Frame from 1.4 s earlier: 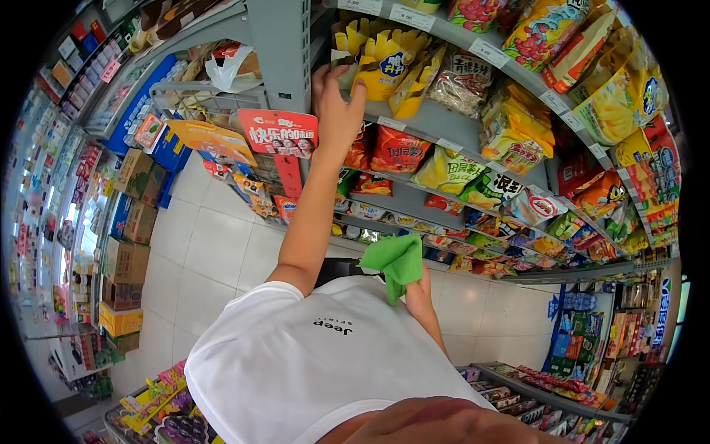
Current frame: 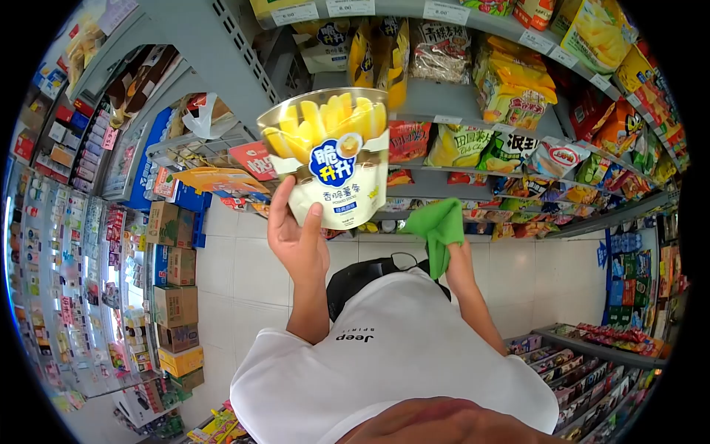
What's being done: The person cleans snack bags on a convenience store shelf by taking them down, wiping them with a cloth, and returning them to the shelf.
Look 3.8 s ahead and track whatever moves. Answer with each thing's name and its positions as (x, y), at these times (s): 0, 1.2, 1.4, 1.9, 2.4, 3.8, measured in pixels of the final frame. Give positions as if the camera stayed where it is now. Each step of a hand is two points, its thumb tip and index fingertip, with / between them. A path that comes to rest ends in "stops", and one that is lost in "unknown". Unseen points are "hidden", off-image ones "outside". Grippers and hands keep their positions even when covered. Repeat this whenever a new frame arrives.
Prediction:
cream fries snack pouch: (331, 159) (412, 220) (422, 193) (424, 216) (431, 196) (406, 205)
green and gray cleaning cloth: (437, 230) (453, 207) (418, 247) (421, 213) (420, 243) (447, 221)
left hand: (318, 207)/(289, 178) (404, 256)/(421, 232) (402, 257)/(412, 227) (366, 204)/(419, 203) (389, 207)/(414, 197) (393, 205)/(401, 198)
right hand: (445, 234)/(438, 224) (446, 230)/(452, 202) (421, 261)/(419, 230) (430, 228)/(412, 202) (423, 262)/(417, 238) (455, 223)/(431, 211)

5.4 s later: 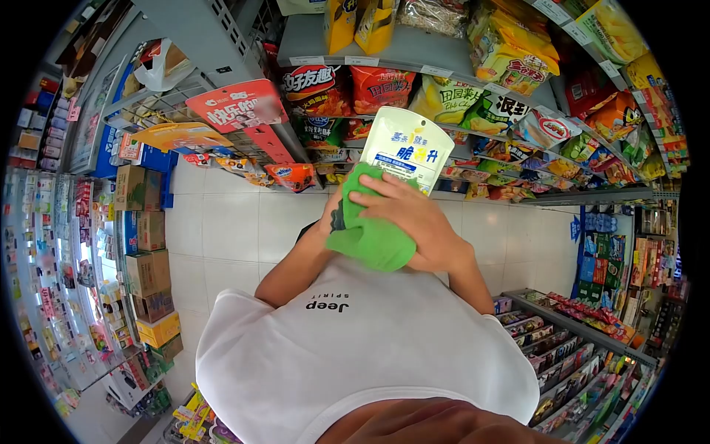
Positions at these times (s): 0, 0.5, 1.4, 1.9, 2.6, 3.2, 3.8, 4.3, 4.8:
cream fries snack pouch: (402, 158) (409, 159) (395, 209) (381, 161) (394, 143) (377, 163) (274, 91) (305, 14) outside
green and gray cleaning cloth: (369, 222) (380, 209) (397, 173) (409, 211) (398, 210) (469, 191) (487, 190) (472, 202) (459, 208)
left hand: (347, 163)/(387, 162) (349, 170)/(381, 164) (351, 181)/(391, 174) (336, 160)/(377, 145) (359, 167)/(386, 150) (372, 179)/(349, 144) (308, 127)/(258, 122) (321, 42)/(294, 40) (300, 19)/(268, 7)
right hand: (380, 238)/(362, 200) (386, 224)/(375, 186) (406, 191)/(398, 145) (410, 229)/(407, 185) (397, 224)/(397, 181) (484, 204)/(467, 180) (501, 204)/(488, 183) (489, 211)/(475, 189) (477, 215)/(463, 195)

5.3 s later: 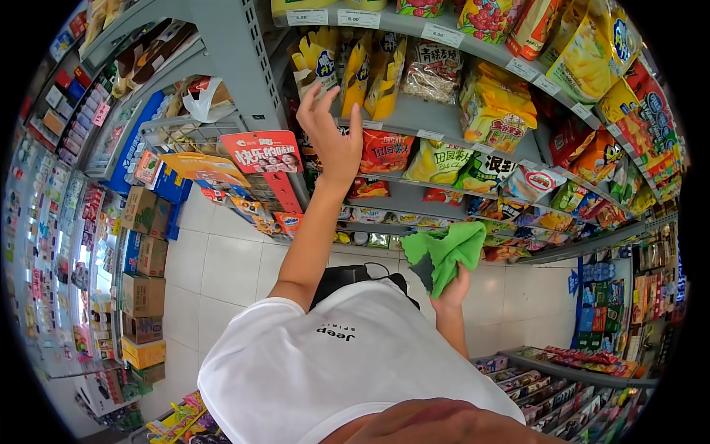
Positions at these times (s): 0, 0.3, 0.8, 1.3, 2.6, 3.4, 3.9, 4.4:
green and gray cleaning cloth: (443, 254) (441, 253) (441, 250) (441, 250) (510, 233) (511, 238) (484, 248) (489, 254)
yellow fries snack pouch: (385, 79) (385, 79) (385, 79) (384, 76) (432, 91) stops
left hand: (356, 110)/(330, 87) (336, 95)/(320, 73) (359, 102)/(337, 80) (384, 94)/(366, 80) (437, 205)/(437, 202) (472, 233)/(471, 225) (477, 256)/(473, 247) (482, 274)/(480, 258)
right hand: (459, 258)/(448, 241) (458, 256)/(447, 241) (456, 254)/(448, 238) (458, 255)/(449, 240) (521, 237)/(511, 227) (519, 241)/(514, 231) (493, 244)/(479, 244) (499, 243)/(485, 245)

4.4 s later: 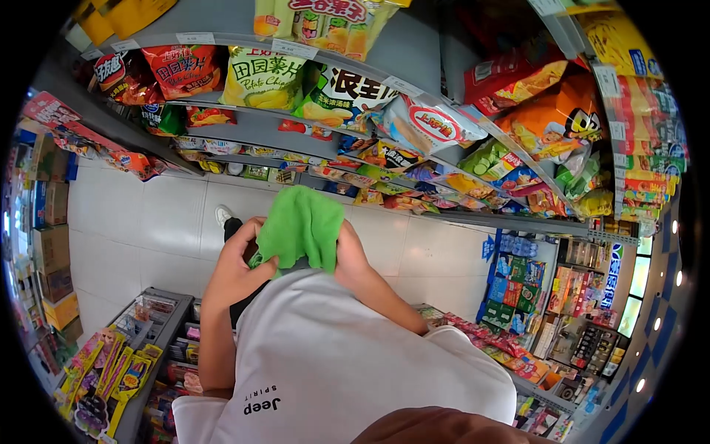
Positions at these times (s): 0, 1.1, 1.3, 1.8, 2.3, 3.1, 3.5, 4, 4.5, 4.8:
green and gray cleaning cloth: (300, 229) (385, 240) (387, 229) (380, 227) (390, 229) (390, 232) (372, 233) (364, 216) (388, 218) (401, 256)
left hand: (276, 263)/(276, 237) (369, 234)/(365, 208) (363, 226)/(359, 206) (347, 225)/(342, 211) (354, 232)/(356, 197) (350, 221)/(356, 214) (346, 216)/(342, 211) (320, 175)/(314, 171) (323, 160)/(321, 160) (340, 168)/(334, 157)
right hand: (326, 212)/(303, 211) (412, 242)/(407, 222) (414, 241)/(419, 228) (410, 241)/(411, 229) (433, 217)/(415, 206) (389, 259)/(430, 201) (395, 248)/(420, 206) (420, 236)/(423, 224) (462, 225)/(456, 214) (493, 242)/(487, 226)

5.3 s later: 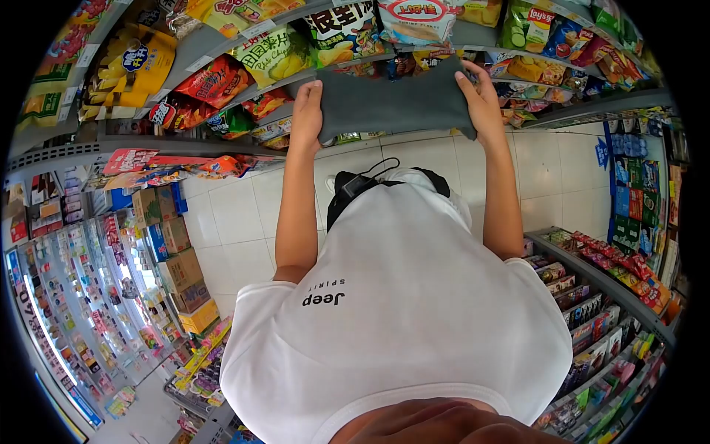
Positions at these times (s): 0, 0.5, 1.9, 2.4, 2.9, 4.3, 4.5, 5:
green and gray cleaning cloth: (395, 105) (405, 113) (406, 92) (385, 89) (382, 100) (392, 121) (391, 119) (386, 116)
left hand: (318, 82)/(326, 83) (349, 113)/(334, 91) (357, 91)/(368, 91) (373, 91)/(392, 88) (373, 111)/(380, 91) (354, 124)/(352, 114) (355, 127)/(354, 119) (348, 112)/(348, 104)
right hand: (458, 75)/(459, 65) (454, 94)/(457, 74) (456, 79)/(456, 85) (382, 123)/(378, 86) (401, 115)/(406, 84) (433, 112)/(424, 100) (430, 113)/(425, 101) (424, 111)/(435, 102)

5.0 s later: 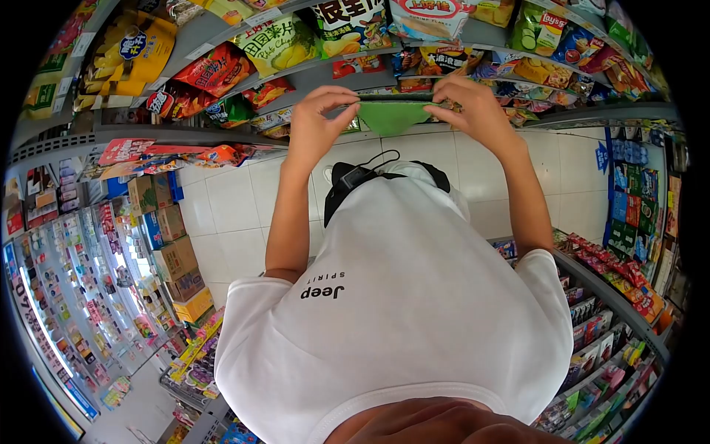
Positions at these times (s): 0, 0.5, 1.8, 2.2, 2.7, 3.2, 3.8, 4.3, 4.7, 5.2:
green and gray cleaning cloth: (394, 113) (394, 91) (415, 100) (416, 57) (401, 97) (407, 98) (408, 118) (400, 131) (382, 114) (383, 91)
left hand: (354, 106)/(355, 99) (351, 77)/(342, 69) (395, 98)/(403, 92) (374, 82)/(382, 71) (358, 70)/(372, 64) (354, 69)/(372, 63) (350, 75)/(371, 76) (372, 119)/(372, 115) (352, 107)/(345, 98) (233, 70)/(239, 66)
right hand: (433, 110)/(445, 102) (430, 86)/(426, 59) (451, 61)/(433, 60) (449, 94)/(443, 63) (449, 96)/(441, 76) (461, 82)/(439, 73) (461, 90)/(439, 84) (447, 110)/(412, 102) (416, 111)/(396, 102) (403, 95)/(385, 86)

